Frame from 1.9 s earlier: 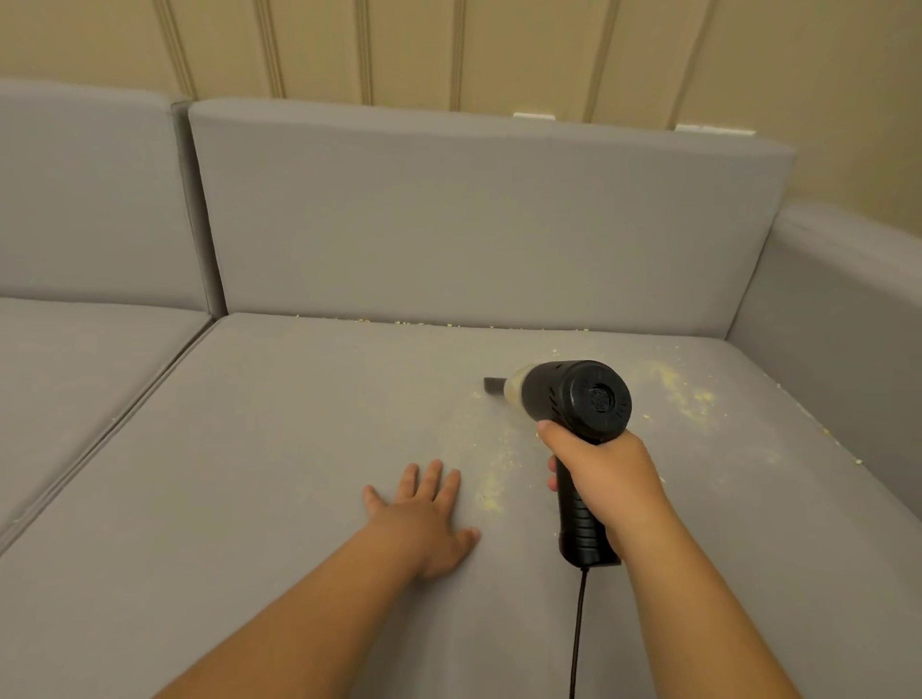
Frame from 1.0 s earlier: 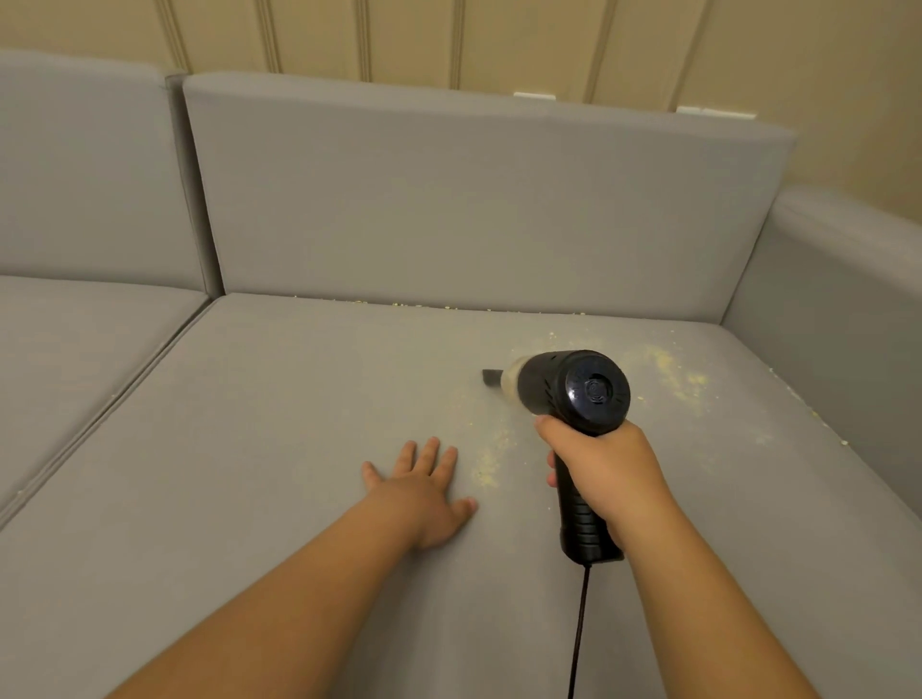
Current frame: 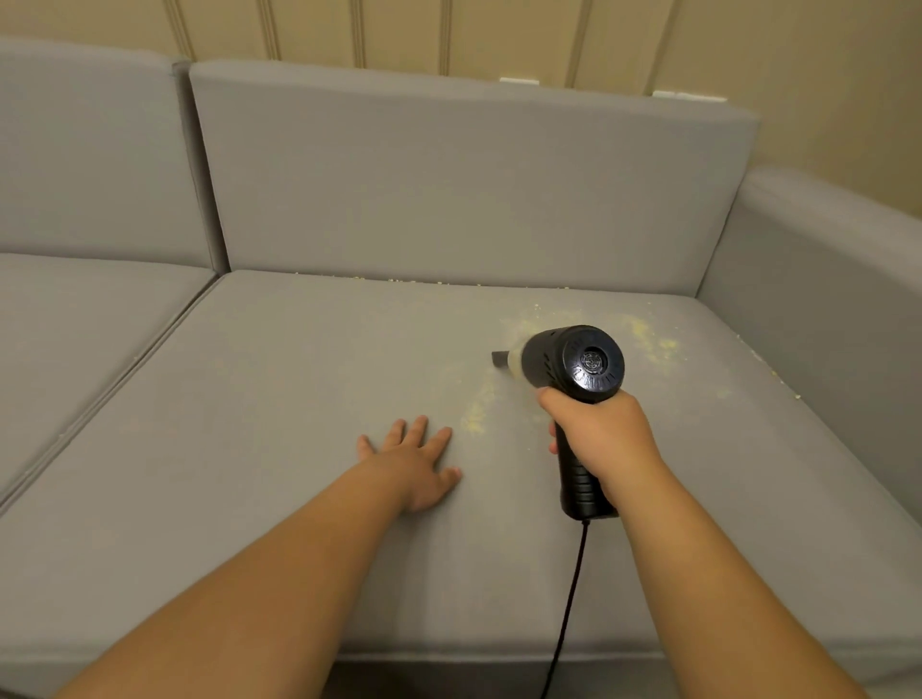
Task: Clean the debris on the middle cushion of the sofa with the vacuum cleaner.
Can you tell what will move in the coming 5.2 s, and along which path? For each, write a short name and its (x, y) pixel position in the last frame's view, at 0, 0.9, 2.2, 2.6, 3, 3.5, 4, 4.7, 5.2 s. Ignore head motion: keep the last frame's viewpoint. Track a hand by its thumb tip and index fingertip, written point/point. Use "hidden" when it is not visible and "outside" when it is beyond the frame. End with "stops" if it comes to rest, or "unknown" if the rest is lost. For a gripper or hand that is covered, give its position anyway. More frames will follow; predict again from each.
black corded handheld vacuum cleaner: (573, 373) (548, 390) (554, 407) (564, 409) (571, 414) (580, 419) (588, 424) (644, 326) (611, 320)
left hand: (458, 466)/(446, 424) (459, 482)/(448, 437) (470, 498)/(458, 460) (475, 499)/(460, 458) (474, 500)/(461, 457) (490, 515)/(480, 464) (485, 519)/(465, 464) (526, 464)/(511, 415) (513, 430)/(491, 393)
right hand: (546, 400)/(551, 414) (518, 424)/(522, 434) (520, 442)/(524, 455) (530, 450)/(535, 462) (526, 448)/(534, 461) (528, 451)/(540, 467) (532, 461)/(548, 477) (603, 344)/(610, 352) (577, 337)/(583, 344)

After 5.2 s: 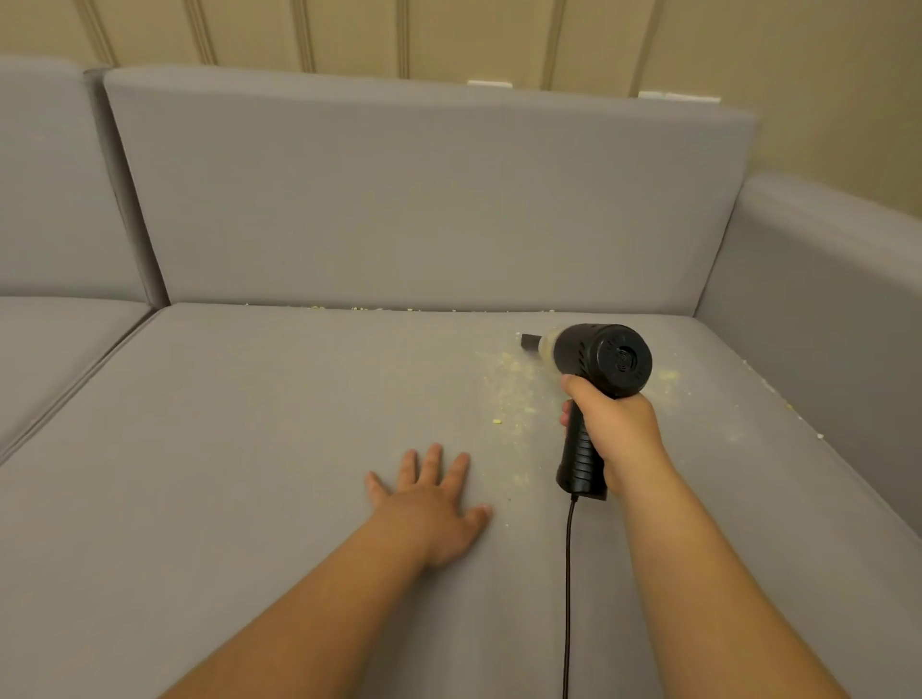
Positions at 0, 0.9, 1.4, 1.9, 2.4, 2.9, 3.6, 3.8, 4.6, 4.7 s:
black corded handheld vacuum cleaner: (601, 368) (570, 365) (573, 375) (562, 391) (567, 389) (579, 408) (615, 423) (619, 435) (642, 440) (644, 442)
left hand: (488, 501)/(463, 450) (484, 506)/(463, 454) (475, 512)/(460, 464) (476, 523)/(463, 469) (477, 515)/(464, 465) (479, 528)/(463, 468) stops
right hand: (561, 388)/(568, 397) (539, 382)/(547, 391) (538, 389)/(546, 398) (529, 412)/(536, 423) (536, 418)/(544, 422) (548, 443)/(555, 450) (579, 462)/(585, 466) (585, 478)/(591, 483) (599, 484)/(611, 491) (603, 484)/(615, 491)

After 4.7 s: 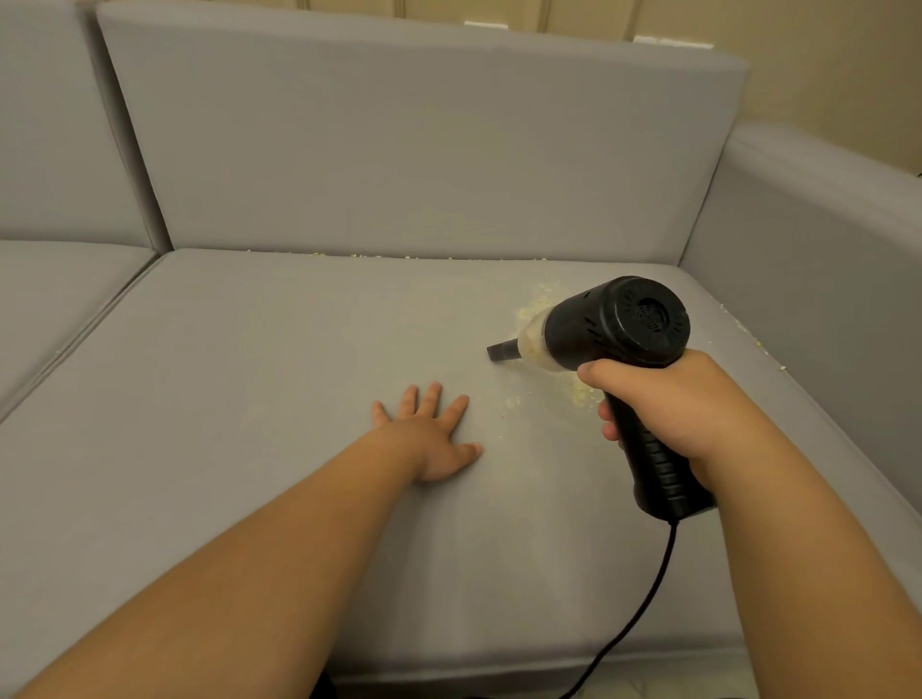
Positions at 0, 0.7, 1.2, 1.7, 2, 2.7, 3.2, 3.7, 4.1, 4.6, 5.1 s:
black corded handheld vacuum cleaner: (619, 337) (619, 347) (603, 375) (601, 399) (616, 403) (631, 398) (634, 407) (631, 412) (666, 409) (652, 435) (693, 317)
left hand: (480, 442)/(462, 393) (478, 439)/(461, 393) (493, 469)/(472, 418) (501, 501)/(482, 438) (499, 498)/(479, 437) (504, 510)/(493, 445) (503, 515)/(492, 447) (501, 516)/(493, 446) (499, 523)/(494, 451) (504, 536)/(503, 459) (527, 477)/(511, 413)
right hand: (584, 373)/(593, 381) (586, 377)/(592, 389) (575, 411)/(579, 419) (562, 433)/(570, 446) (569, 430)/(579, 446) (575, 414)/(586, 435) (571, 428)/(589, 453) (567, 442)/(585, 463) (600, 431)/(620, 455) (584, 468)/(605, 499) (638, 326)/(647, 341)

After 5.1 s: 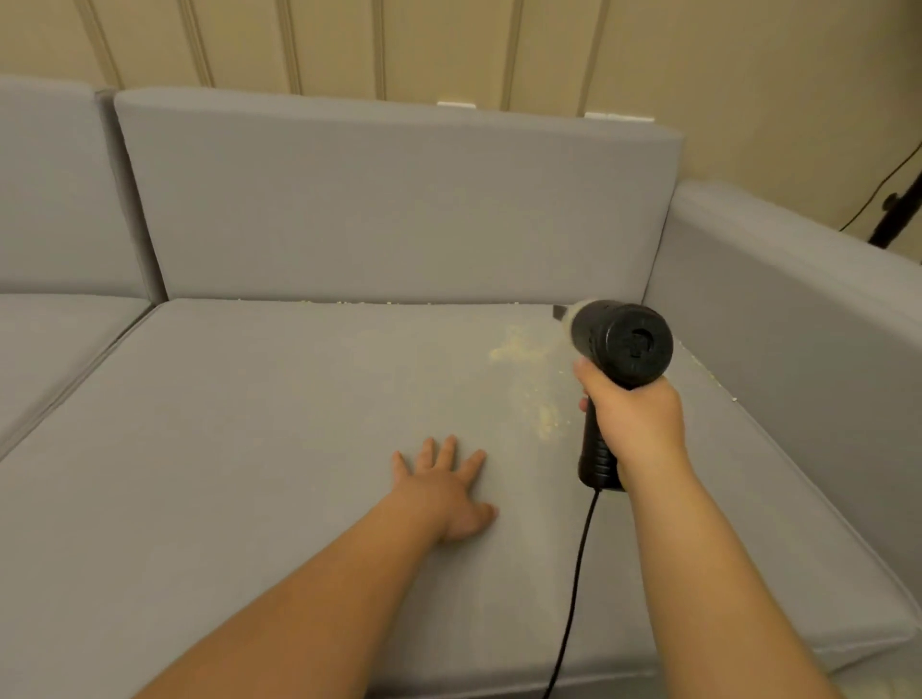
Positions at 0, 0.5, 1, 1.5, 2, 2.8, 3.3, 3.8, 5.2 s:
black corded handheld vacuum cleaner: (621, 353) (582, 336) (571, 331) (575, 336) (572, 333) (592, 337) (593, 335) (583, 336) (589, 346)
left hand: (495, 503)/(481, 445) (493, 452)/(477, 413) stops
right hand: (577, 362)/(586, 375) (552, 339)/(558, 349) (543, 338)/(550, 347) (547, 342)/(552, 352) (545, 344)/(553, 351) (559, 344)/(569, 354) (562, 349)/(574, 354) (554, 355)/(563, 359) (559, 361)/(568, 371)

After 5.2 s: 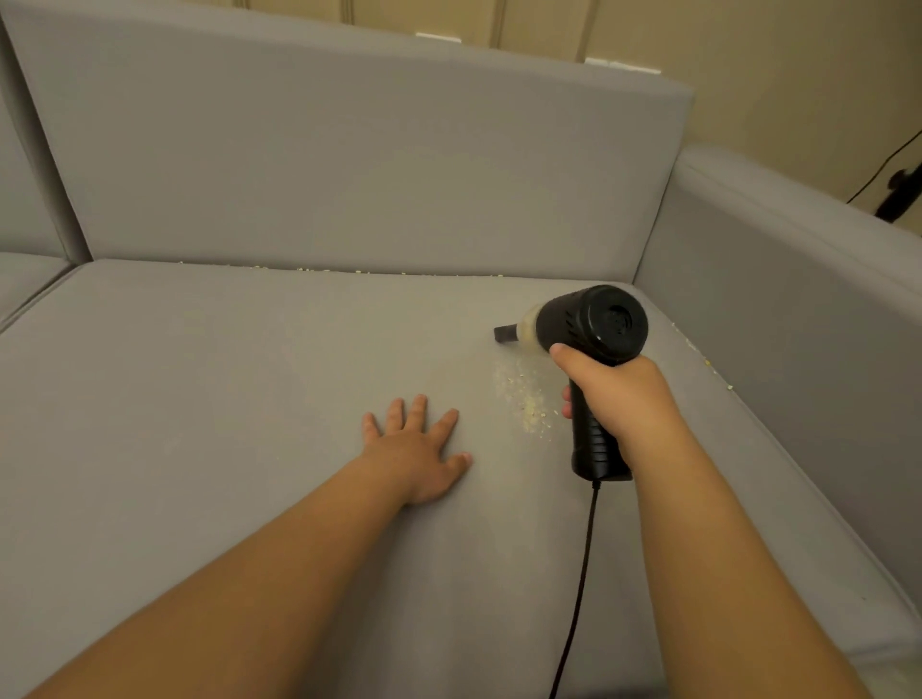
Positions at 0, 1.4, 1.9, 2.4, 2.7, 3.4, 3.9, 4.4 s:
black corded handheld vacuum cleaner: (592, 334) (643, 400) (585, 402) (667, 426) (678, 417) (652, 419) (697, 424) (708, 427)
left hand: (470, 451)/(452, 406) (516, 493)/(503, 442) (512, 504)/(498, 450) (505, 514)/(495, 458) (511, 513)/(500, 460) (510, 523)/(502, 466) (511, 522)/(501, 466) (512, 524)/(510, 469)
right hand: (556, 352)/(565, 364) (605, 416)/(613, 422) (543, 420)/(552, 442) (620, 426)/(621, 448) (627, 420)/(632, 440) (596, 428)/(601, 456) (633, 425)/(640, 454) (643, 431)/(649, 470)

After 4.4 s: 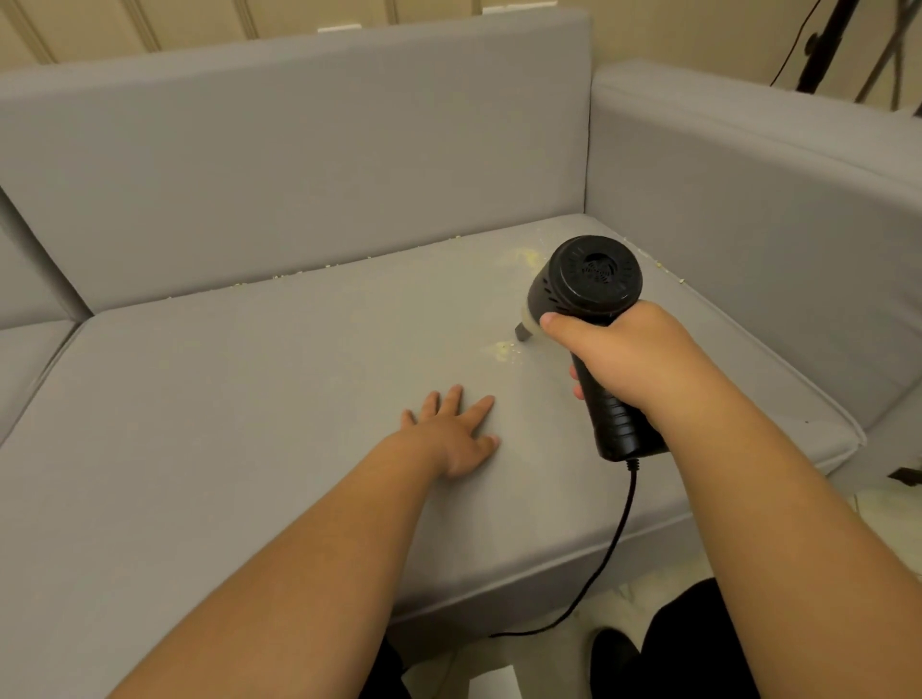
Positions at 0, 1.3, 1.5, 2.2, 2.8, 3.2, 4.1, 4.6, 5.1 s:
black corded handheld vacuum cleaner: (589, 294) (573, 287) (569, 299) (592, 298) (621, 268) (618, 251) (575, 213) (583, 217) (574, 216)
left hand: (495, 434)/(487, 393) (496, 432)/(487, 394) (496, 431)/(487, 394) (498, 431)/(487, 393) (504, 418)/(493, 378) (506, 391)/(495, 355) stops
right hand: (542, 310)/(557, 341) (530, 307)/(546, 336) (527, 321)/(544, 343) (545, 322)/(565, 351) (575, 284)/(588, 302) (581, 264)/(588, 274) (541, 220)/(556, 233) (555, 234)/(564, 243) (546, 232)/(557, 241)

